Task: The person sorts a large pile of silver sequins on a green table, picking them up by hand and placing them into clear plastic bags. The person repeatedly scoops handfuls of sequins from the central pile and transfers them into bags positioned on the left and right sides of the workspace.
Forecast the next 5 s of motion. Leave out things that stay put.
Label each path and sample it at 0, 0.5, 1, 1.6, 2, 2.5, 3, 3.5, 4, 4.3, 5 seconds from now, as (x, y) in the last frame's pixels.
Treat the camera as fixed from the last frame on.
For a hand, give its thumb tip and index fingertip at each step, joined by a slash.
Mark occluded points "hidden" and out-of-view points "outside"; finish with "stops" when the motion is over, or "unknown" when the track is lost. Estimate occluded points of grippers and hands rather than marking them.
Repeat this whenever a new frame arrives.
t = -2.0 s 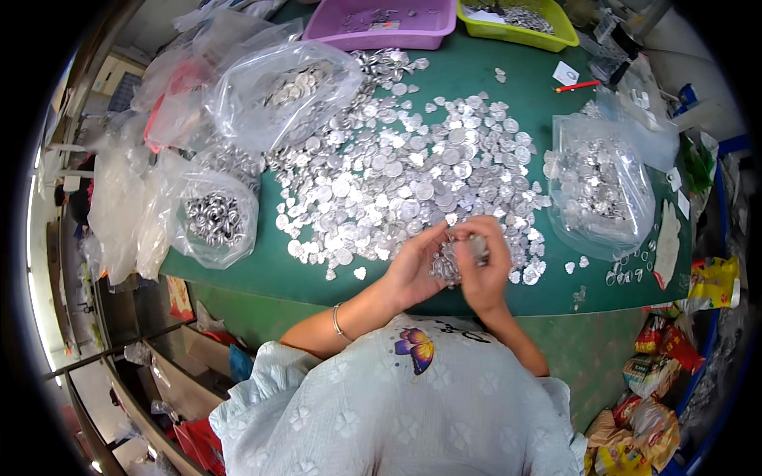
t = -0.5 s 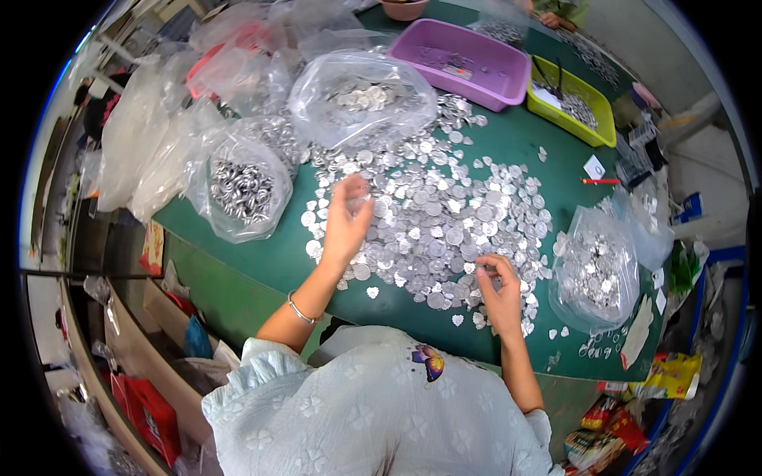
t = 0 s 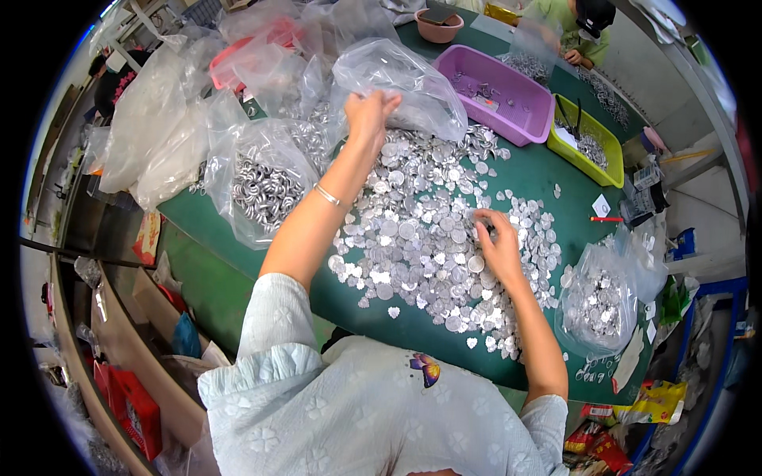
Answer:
large clear plastic bag of silver discs: (399, 90) (391, 68) (392, 69) (393, 98) stops
left hand: (382, 90)/(379, 88) (378, 51)/(375, 55) (376, 47)/(377, 50) (406, 146)/(397, 128) (406, 169)/(399, 152) (406, 181)/(405, 162) (417, 193)/(411, 165) (406, 197)/(411, 180) (403, 213)/(411, 201) (403, 239)/(410, 232) (399, 296)/(413, 286)
right hand: (479, 226)/(479, 215) (452, 133)/(456, 122) (435, 144)/(440, 127) (436, 155)/(445, 142) (434, 178)/(442, 163) (434, 200)/(444, 173) (428, 209)/(437, 187) (432, 230)/(436, 206) (430, 287)/(424, 274) (449, 300)/(448, 289) (441, 250)/(449, 246)

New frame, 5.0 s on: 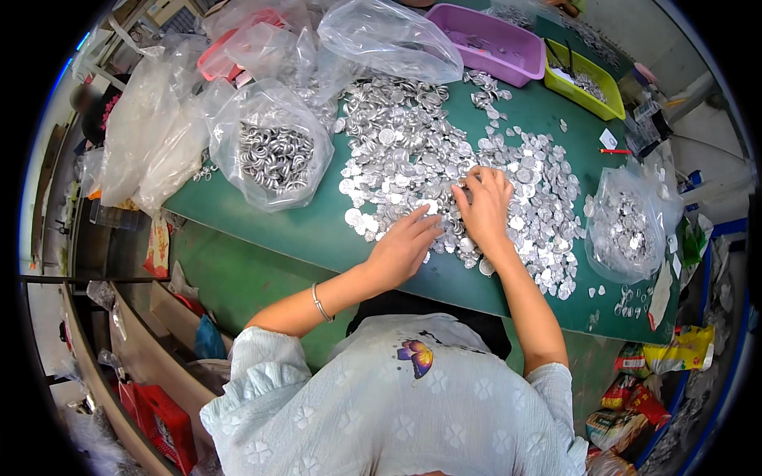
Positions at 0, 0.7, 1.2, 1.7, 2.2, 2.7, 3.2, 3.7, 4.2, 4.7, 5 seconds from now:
handful of flat silver sequins: hidden hidden (407, 230) (422, 206) (415, 196) (418, 194) (420, 192) (414, 210) (422, 199) (425, 197) (427, 196)
small bunch of silver sequins: hidden hidden hidden hidden hidden hidden (485, 212) (510, 227) (479, 255) (515, 238) (511, 237)
left hand: (425, 242)/(438, 228) (431, 223)/(442, 203) (425, 220)/(436, 208) (418, 194)/(425, 185) (411, 183)/(418, 174) (431, 211)/(433, 192) (426, 198)/(431, 189) (423, 184)/(437, 193) (439, 197)/(439, 191) (438, 174)/(438, 169) (432, 190)/(431, 175)
right hand: (460, 190)/(468, 185) (477, 212)/(491, 201) (502, 208)/(506, 209) (469, 211)/(471, 190) (498, 187)/(494, 186) (482, 209)/(486, 194) (474, 209)/(482, 199) (516, 206)/(502, 209) (467, 260)/(476, 247) (528, 219)/(513, 221) (519, 212)/(510, 218)

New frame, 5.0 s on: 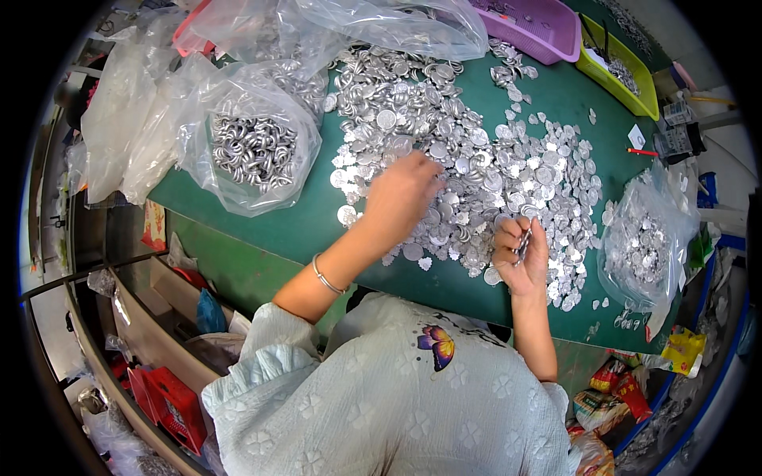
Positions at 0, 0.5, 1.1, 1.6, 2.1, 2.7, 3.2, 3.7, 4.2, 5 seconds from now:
handful of flat silver sequins: (433, 193) (438, 190) (444, 281) (429, 280) (381, 241) (380, 228) (379, 237) (421, 262) (420, 231) (568, 250)
small bunch of silver sequins: (523, 245) (499, 236) hidden hidden hidden hidden hidden hidden hidden hidden
left hand: (439, 187)/(439, 168) (452, 193)/(450, 189) (450, 238)/(474, 250) (449, 272)/(459, 265) (401, 235)/(400, 221) (392, 225)/(388, 206) (389, 214)/(400, 210) (433, 212)/(452, 219) (404, 194)/(439, 197) (573, 277)/(586, 213)
right hand: (536, 218)/(524, 224) (516, 199)/(489, 224) (438, 279)/(431, 263) (457, 211)/(451, 191) (479, 191)/(473, 182) (417, 241)/(418, 215) (486, 198)/(472, 206) (431, 244)/(427, 240) (476, 219)/(466, 205) (578, 234)/(576, 217)

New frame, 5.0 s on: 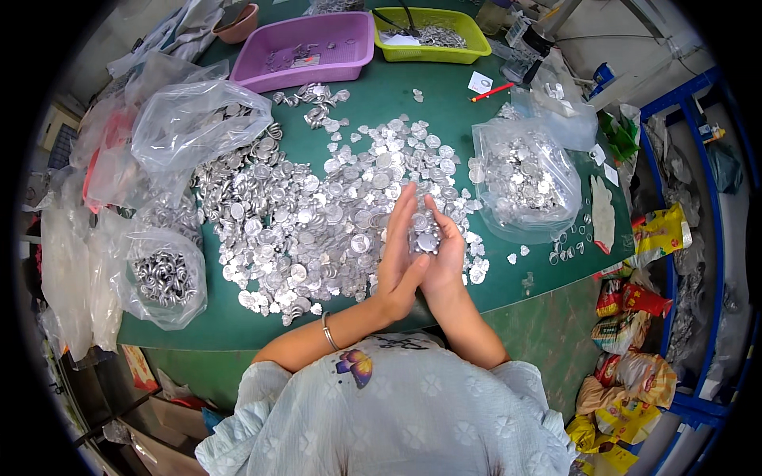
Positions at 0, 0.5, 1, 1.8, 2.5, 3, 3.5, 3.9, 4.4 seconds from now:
handful of flat silver sequins: (424, 233) (554, 180) hidden hidden hidden hidden hidden hidden hidden
small bunch of curved silver rings: hidden hidden hidden hidden (344, 201) (336, 191) (313, 208) (326, 184) (271, 193)
left hand: (424, 258)/(407, 193) (349, 240)/(346, 207) (301, 294)/(283, 269) (318, 323)/(303, 306) (281, 250)/(279, 237) (250, 220)/(247, 213) (241, 237)/(241, 231) (248, 231)/(248, 229) (261, 219)/(261, 212)
right hand: (438, 210)/(428, 197) (575, 172)/(567, 156) (392, 245)/(396, 210) (353, 252)/(345, 244) (342, 195)/(334, 185) (323, 202)/(320, 198) (303, 215)/(306, 204) (315, 160)/(313, 170) (277, 190)/(259, 182)

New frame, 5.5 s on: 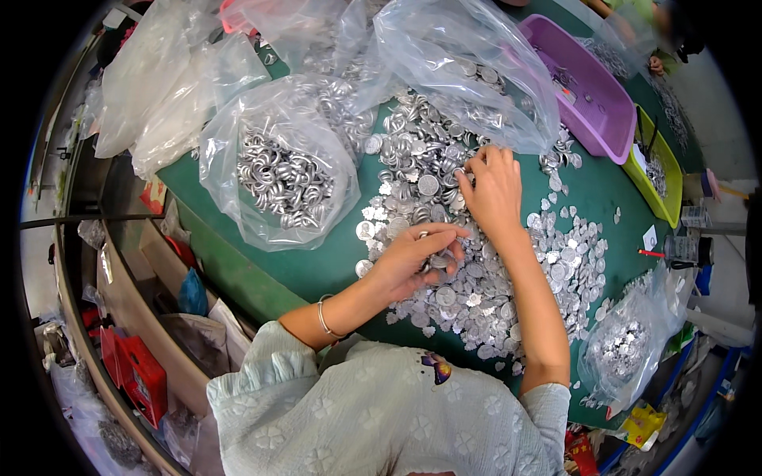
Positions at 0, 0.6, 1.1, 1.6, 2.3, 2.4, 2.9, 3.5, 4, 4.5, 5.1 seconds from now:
handful of curved silver rings: (438, 259) (410, 247) (389, 201) (386, 200) (394, 203) (393, 203) (407, 180) (396, 208) (384, 229) stops
small bunch of curved silver rings: (469, 178) (478, 189) (485, 199) (486, 183) (475, 166) (482, 185) (441, 163) (480, 186) (440, 185) (446, 177) (454, 187)
left hand: (448, 229)/(464, 233) (413, 212)/(435, 225) (404, 207)/(397, 185) (405, 196)/(398, 189) (394, 173)/(405, 180) (399, 174)/(407, 182) (414, 180)/(408, 173) (390, 172)/(402, 193) (385, 194)/(399, 206) (392, 201)/(397, 215) (386, 197)/(389, 219)
right hand: (465, 173)/(472, 168) (453, 180)/(464, 185) (467, 180)/(463, 185) (468, 184)/(479, 188) (464, 163)/(469, 167) (479, 159)/(475, 167) (430, 167)/(450, 170) (485, 152)/(470, 162) (425, 191)/(440, 182) (447, 182)/(444, 172) (447, 192)/(445, 183)

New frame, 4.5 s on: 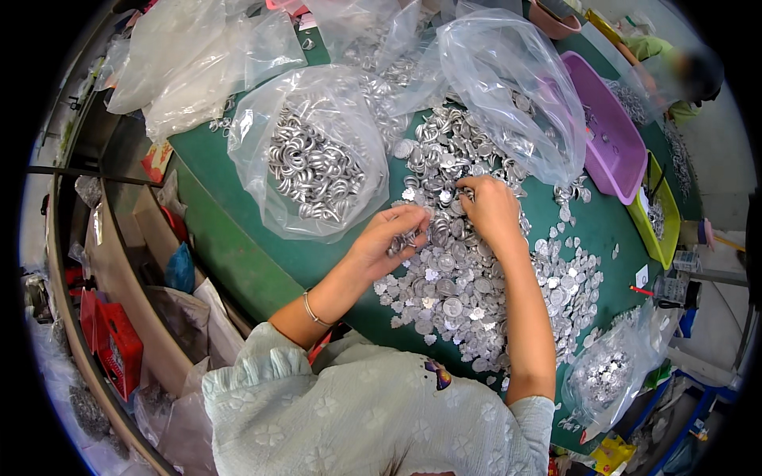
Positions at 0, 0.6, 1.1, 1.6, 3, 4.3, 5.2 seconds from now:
handful of curved silver rings: (404, 239) (400, 237) (406, 240) (407, 240) (410, 244) (414, 248) (476, 273)
small bunch of curved silver rings: (467, 193) (473, 204) (462, 193) (502, 202) (504, 200) (463, 189) hidden
left hand: (417, 207)/(419, 222) (411, 203)/(411, 225) (419, 215)/(432, 210) (419, 216)/(432, 210) (423, 218)/(437, 215) (429, 225)/(441, 219) (466, 250)/(484, 241)
right hand: (467, 198)/(465, 187) (466, 208)/(465, 198) (451, 193)/(459, 184) (501, 178)/(495, 187) (486, 186)/(488, 191) (457, 188)/(466, 186) (478, 272)/(483, 273)

